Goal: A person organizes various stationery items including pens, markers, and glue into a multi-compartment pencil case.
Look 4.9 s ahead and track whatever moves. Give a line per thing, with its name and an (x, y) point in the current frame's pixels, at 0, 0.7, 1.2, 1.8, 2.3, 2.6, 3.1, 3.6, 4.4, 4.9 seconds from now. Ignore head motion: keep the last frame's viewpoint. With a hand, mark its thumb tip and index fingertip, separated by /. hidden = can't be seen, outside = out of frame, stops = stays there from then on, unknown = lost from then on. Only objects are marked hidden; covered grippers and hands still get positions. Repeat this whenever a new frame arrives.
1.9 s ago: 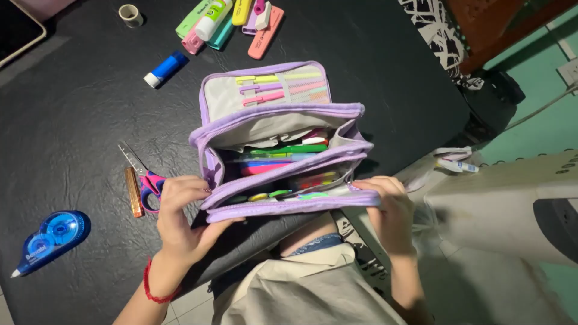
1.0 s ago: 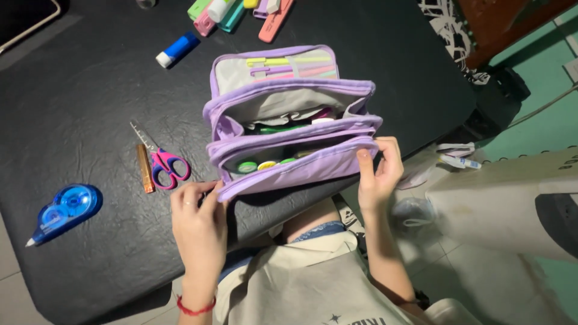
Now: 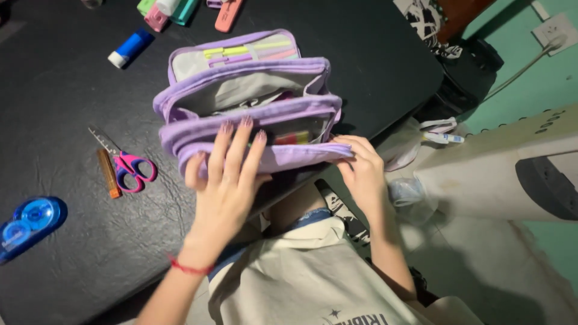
purple pencil case: (251, 110) (235, 97) (225, 95) (228, 105) (230, 106) (230, 106) (229, 104) (232, 102) (243, 106) (286, 110)
left hand: (268, 167)/(260, 135) (304, 144)/(297, 87) (311, 182)/(286, 173) (291, 180)/(278, 192) (291, 182)/(281, 192) (290, 181)/(278, 192) (299, 140)/(293, 150) (286, 138)/(282, 145) (172, 98)/(163, 108) (212, 162)/(207, 173)
right hand: (335, 156)/(329, 142) (312, 159)/(317, 164) (323, 155)/(307, 152) (296, 175)/(292, 175) (320, 160)/(298, 148) (305, 154)/(284, 140) (305, 146)/(319, 145) (293, 154)/(296, 152) (306, 154)/(313, 158) (384, 114)/(385, 113)

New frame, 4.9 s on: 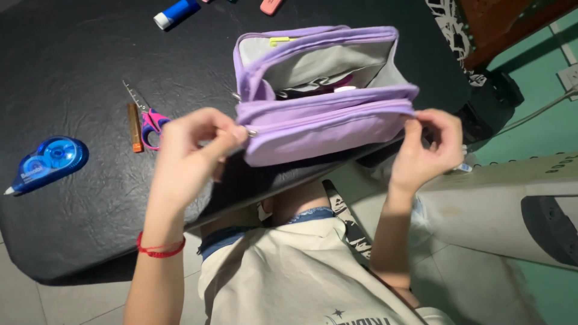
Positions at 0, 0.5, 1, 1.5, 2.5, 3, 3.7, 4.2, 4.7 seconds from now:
purple pencil case: (323, 95) (321, 96) (319, 95) (322, 99) (318, 93) (316, 95) (316, 99) (323, 106) (334, 111)
left hand: (244, 131)/(236, 142) (259, 149)/(259, 163) (261, 157)/(254, 169) (257, 174)/(245, 186) (263, 153)/(265, 171) (272, 159)/(271, 173) (265, 165)/(255, 180) (264, 177)/(251, 191) (276, 54)/(266, 40)
right hand: (414, 118)/(417, 117) (285, 153)/(282, 148) (302, 166)/(293, 157) (306, 173)/(291, 164) (288, 174)/(274, 158) (296, 178)/(281, 162) (308, 165)/(295, 161) (306, 176)/(296, 179) (298, 211)/(357, 177)

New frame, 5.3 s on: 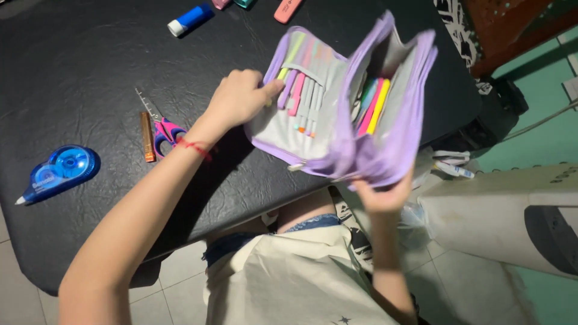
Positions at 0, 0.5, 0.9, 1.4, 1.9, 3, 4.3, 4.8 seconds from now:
purple pencil case: (343, 107) (373, 91) (369, 81) (367, 82) (367, 85) (367, 90) (365, 91) (362, 70)
blue correction tape dispenser: (60, 172) (60, 172) (60, 172) (60, 172) (60, 172) (64, 171) (523, 111) (365, 52)
left hand: (285, 81)/(263, 99) (335, 155)/(333, 172) (349, 178)/(354, 176) (322, 160)/(318, 162) (277, 194)/(291, 175) (79, 185)/(8, 157) (342, 74)/(364, 54) (350, 62)/(358, 63)
right hand: (347, 177)/(404, 149) (436, 100)/(442, 105) (436, 63)/(441, 66) (432, 74)/(437, 73) (414, 112)/(417, 107) (416, 169)/(428, 166) (506, 135)/(534, 132) (385, 67)/(389, 53)

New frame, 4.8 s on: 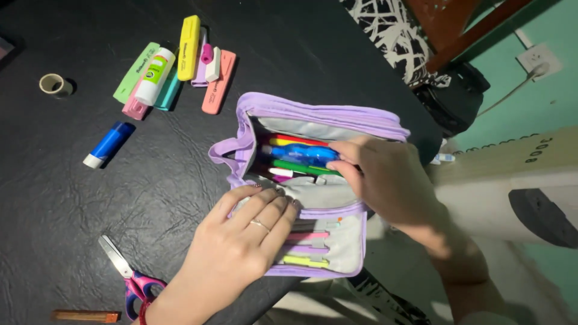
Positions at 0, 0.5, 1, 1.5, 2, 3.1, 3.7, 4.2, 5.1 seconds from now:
slim orange pencil lead case: (87, 316) (87, 316) outside outside stops
white and green glue stick: (155, 76) (155, 76) (155, 76) (155, 76) (163, 66) (246, 289) (260, 307) (296, 278) (413, 189)
left hand: (284, 217)/(294, 206) (175, 183)/(178, 184) outside/(94, 312) (79, 198)/(81, 202) (172, 88)/(148, 84) (226, 288)/(249, 252) outside/(242, 319) outside (358, 287)/(355, 283)
right hand: (330, 164)/(331, 144) (372, 172)/(391, 177) (315, 313)/outside (231, 308)/(259, 314) (233, 303)/(262, 312) (296, 297)/(280, 252) (258, 314)/(267, 294) (287, 304)/(298, 278) (395, 162)/(410, 176)

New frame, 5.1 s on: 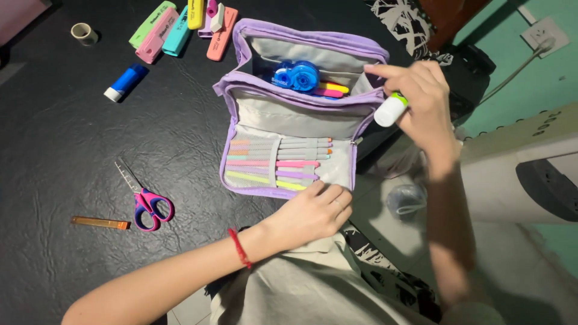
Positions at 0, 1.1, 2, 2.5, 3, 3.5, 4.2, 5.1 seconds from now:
purple pencil case: (300, 108) (297, 139) (293, 141) (307, 144) (304, 145) (300, 148) (292, 151) (289, 147)
white and green glue stick: (393, 107) (234, 292) (321, 123) (263, 96) (245, 106) (238, 116) hidden hidden
left hand: (344, 206)/(343, 206) (211, 119)/(213, 123) (248, 160)/(252, 162) (234, 136)/(240, 142) (224, 136)/(226, 147) (226, 137)/(225, 153) (155, 104)/(155, 123) (209, 138)/(194, 149)
right hand: (375, 84)/(389, 96) (243, 231)/(255, 256) (320, 144)/(318, 109) (253, 112)/(268, 75) (234, 116)/(243, 102) (224, 112)/(234, 95) (277, 194)/(269, 206) (235, 152)/(248, 156)

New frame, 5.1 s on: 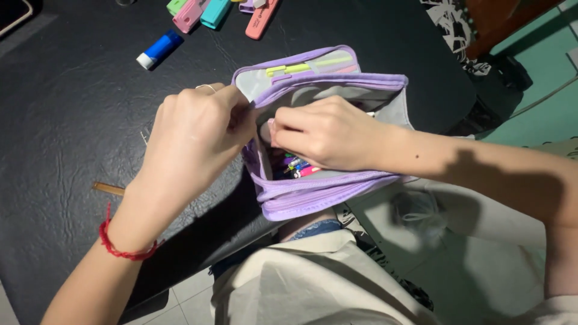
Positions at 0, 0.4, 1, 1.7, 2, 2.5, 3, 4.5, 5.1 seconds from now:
purple pencil case: (325, 135) (327, 136) (327, 133) (322, 130) (319, 131) (312, 135) (307, 142) (314, 140) (320, 136)
white and green glue stick: hidden (277, 122) (266, 115) (264, 130) (255, 119) (255, 119) (255, 119) hidden hidden
left hand: (246, 114)/(228, 124) (273, 145)/(263, 170) (271, 126)/(266, 142) (317, 241)/(301, 181) (285, 209)/(294, 189) (198, 120)/(197, 113) outside (349, 119)/(351, 122) (352, 133)/(362, 139)
right hand: (273, 132)/(285, 139) (282, 120)/(283, 113) (278, 114)/(282, 115) (286, 126)/(268, 121) (323, 114)/(299, 110) (444, 130)/(436, 122) (394, 120)/(384, 117) (373, 128)/(369, 134) (383, 131)/(375, 133)

